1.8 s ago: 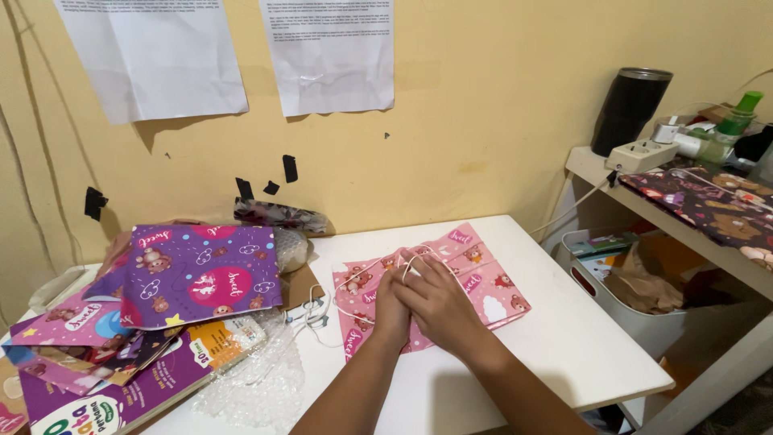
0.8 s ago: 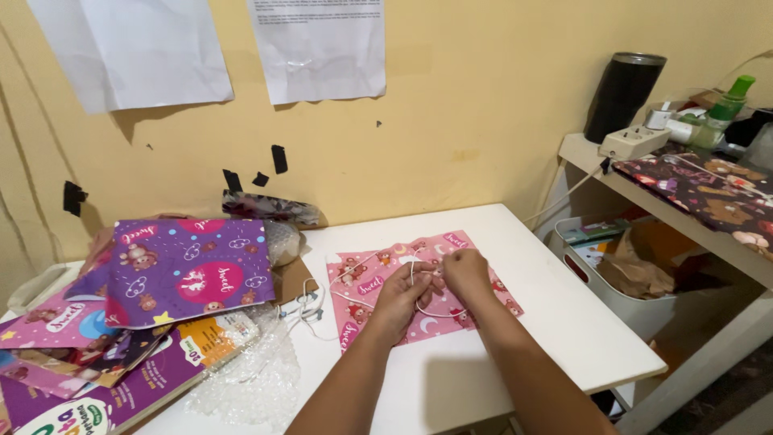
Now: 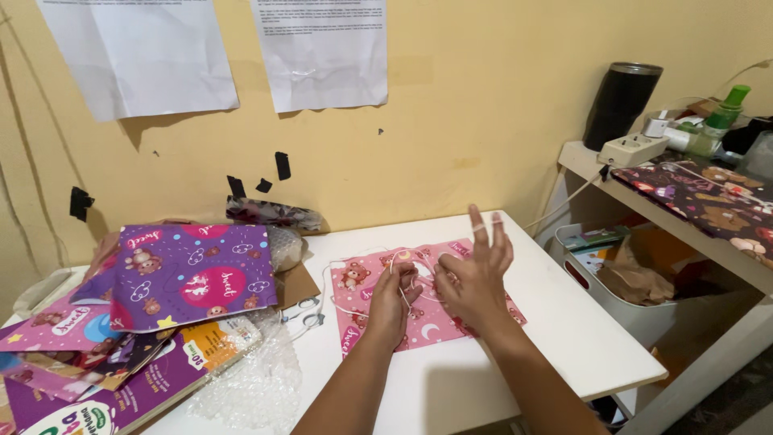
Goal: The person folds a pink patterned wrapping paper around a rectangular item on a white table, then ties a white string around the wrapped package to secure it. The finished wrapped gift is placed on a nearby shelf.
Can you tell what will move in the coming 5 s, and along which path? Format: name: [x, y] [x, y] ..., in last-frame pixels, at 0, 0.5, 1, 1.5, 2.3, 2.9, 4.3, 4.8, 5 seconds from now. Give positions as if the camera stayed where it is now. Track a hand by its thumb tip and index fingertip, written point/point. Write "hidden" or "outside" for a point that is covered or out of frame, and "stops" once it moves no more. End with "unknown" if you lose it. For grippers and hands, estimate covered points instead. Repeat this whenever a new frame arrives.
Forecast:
pink patterned wrapped package: [425, 297] [416, 301] [428, 301] [419, 302] [415, 302] [420, 301] [440, 291] stops
white string: [423, 275] [418, 291] [460, 291] [437, 308] [448, 286] [420, 291] [360, 289] [395, 277] [427, 253]
white string: [332, 290] [345, 236] [351, 273] [227, 228] [206, 255] stops
left hand: [395, 269]/[411, 267] [350, 236]/[359, 238] [346, 263]/[346, 254] [176, 190]/[181, 186] [306, 284]/[292, 284] [303, 269]/[309, 283] [276, 257]/[287, 262] [366, 219]/[381, 228] [417, 249]/[423, 262]
right hand: [441, 270]/[444, 267] [431, 275]/[445, 266] [390, 290]/[393, 274] [348, 279]/[350, 255] [381, 280]/[383, 273] [433, 296]/[440, 287] [351, 332]/[350, 294] [420, 247]/[419, 235] [443, 227]/[443, 221]

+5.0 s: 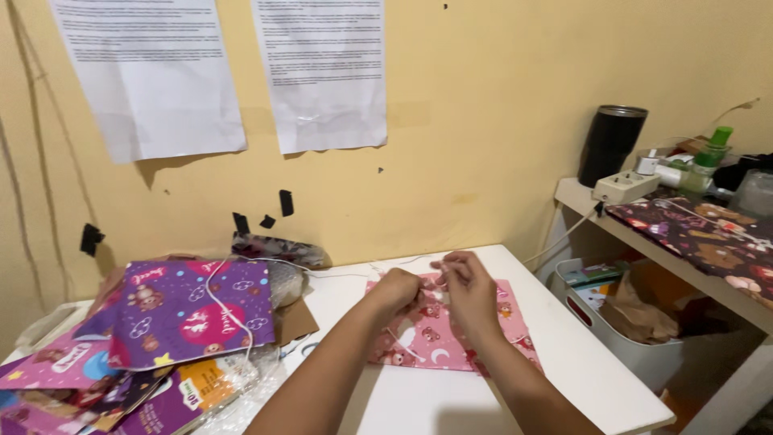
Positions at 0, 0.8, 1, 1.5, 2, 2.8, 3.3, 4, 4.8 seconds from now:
white string: [429, 288] [430, 276] [430, 286] [435, 280] [433, 285] [449, 316] [442, 324] [449, 310] [440, 310]
left hand: [419, 284]/[425, 297] [426, 275]/[430, 273] [421, 269]/[425, 266] [419, 277]/[426, 275] [431, 283]/[434, 274] [364, 296]/[353, 280] [375, 319]/[377, 317] [369, 309]/[365, 306] [342, 302]/[340, 302]
right hand: [443, 262]/[443, 257] [439, 271]/[429, 276] [438, 306]/[418, 307] [442, 282]/[439, 279] [442, 291]/[429, 282] [510, 307]/[511, 296] [493, 310]/[481, 302] [502, 307]/[505, 304] [544, 313]/[547, 312]

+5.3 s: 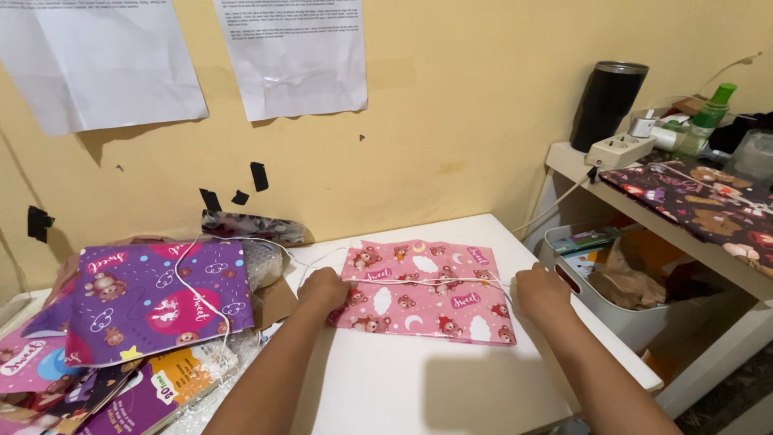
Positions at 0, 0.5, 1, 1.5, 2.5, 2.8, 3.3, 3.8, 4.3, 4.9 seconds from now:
pink patterned wrapped package: [423, 291] [426, 284] [428, 250] [418, 240] [420, 272] [422, 272] [422, 287] [418, 295] [415, 301] [402, 288]
white string: [429, 282] [420, 261] [414, 246] [415, 232] [417, 256] [418, 254] [419, 273] [412, 279] [406, 276] [405, 263]
left hand: [356, 285]/[336, 289] [346, 261]/[351, 252] [338, 248]/[343, 241] [352, 261]/[350, 257] [366, 284]/[359, 285] [360, 285]/[361, 283] [343, 281]/[347, 276] [336, 275]/[342, 271] [341, 272]/[348, 268] [320, 280]/[326, 275]
right hand: [528, 292]/[525, 286] [518, 222]/[510, 214] [471, 240]/[466, 237] [461, 286]/[464, 290] [481, 306]/[471, 285] [487, 309]/[486, 303] [538, 271]/[533, 270] [522, 238]/[517, 238] [425, 238]/[430, 234] [504, 233]/[499, 245]

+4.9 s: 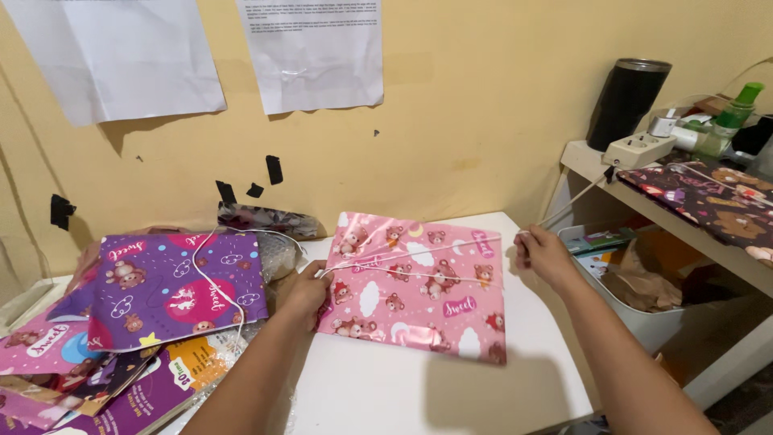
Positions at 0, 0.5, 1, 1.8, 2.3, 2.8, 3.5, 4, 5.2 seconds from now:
white string: [417, 260] [427, 271] [419, 282] [419, 270] [422, 275] [414, 280] [411, 272] [413, 271] [413, 287]
left hand: [332, 274]/[338, 269] [335, 284]/[340, 295] [321, 283]/[329, 292] [351, 243]/[364, 249] [346, 243]/[356, 251] [339, 247]/[348, 252] [355, 272]/[347, 264] [371, 288]/[371, 284] [361, 248]/[371, 253]
right hand: [519, 233]/[513, 244] [551, 259]/[546, 264] [498, 282]/[495, 274] [466, 269]/[468, 269] [457, 273]/[457, 273] [459, 281]/[464, 285] [465, 233]/[454, 241] [468, 241]/[464, 245] [444, 266]/[446, 269]

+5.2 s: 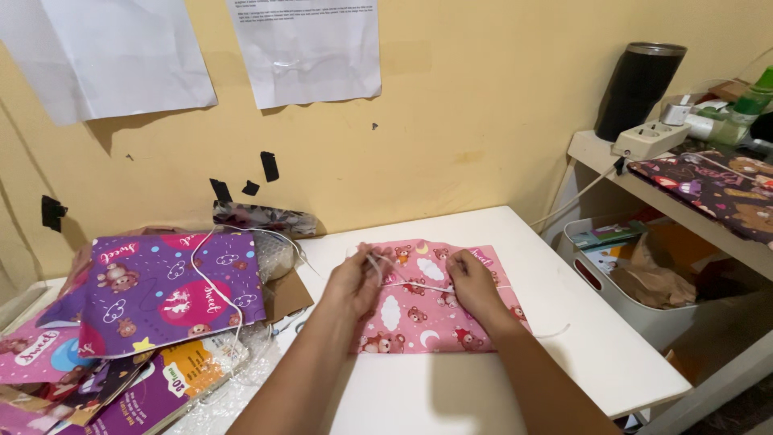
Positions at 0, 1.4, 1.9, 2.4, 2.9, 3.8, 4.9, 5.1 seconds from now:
white string: [417, 284] [428, 296] [423, 285] [420, 281] [423, 274] [420, 280] [418, 291] [418, 290]
left hand: [362, 245]/[372, 250] [404, 277]/[399, 274] [410, 265]/[409, 265] [407, 270]/[407, 262] [416, 268]/[419, 280] [412, 265]/[416, 275] [411, 316]/[403, 311] [395, 317]/[390, 315]
right hand: [448, 262]/[450, 265] [445, 278]/[447, 270] [434, 265]/[429, 261] [425, 274]/[420, 257] [427, 269]/[425, 265] [427, 273]/[427, 256] [437, 272]/[432, 267] [457, 270]/[450, 261]

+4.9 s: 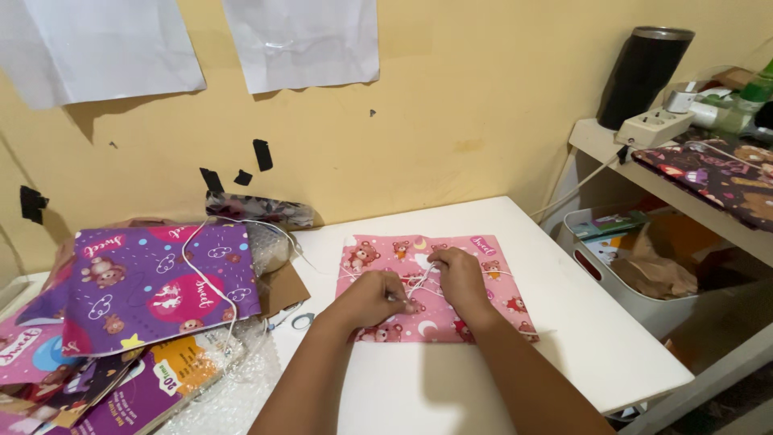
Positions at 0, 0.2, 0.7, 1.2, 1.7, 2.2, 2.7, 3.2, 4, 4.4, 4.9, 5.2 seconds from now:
pink patterned wrapped package: [430, 289] [430, 289] [430, 289] [430, 289] [430, 289] [432, 283] [431, 286] [426, 285] [656, 160] outside outside outside
white string: [418, 282] [417, 280] [418, 276] [415, 271] [413, 273] [396, 272] [417, 269] [417, 269] [417, 269] [417, 269] outside [748, 156]
left hand: [411, 309]/[402, 303] [395, 309]/[389, 308] [364, 286]/[358, 292] [359, 274]/[358, 277] [375, 254]/[398, 258] [377, 279]/[377, 274] [357, 262]/[349, 252] [355, 261]/[333, 243] [508, 104]/[556, 113] [671, 84]/[679, 109] [660, 185]/[656, 198] [642, 190]/[642, 190]
right hand: [437, 262]/[431, 257] [458, 259]/[451, 251] [472, 260]/[463, 255] [473, 254]/[466, 249] [455, 251]/[449, 239] [411, 292]/[406, 288] [462, 259]/[485, 247] [487, 250]/[509, 237] outside outside outside outside

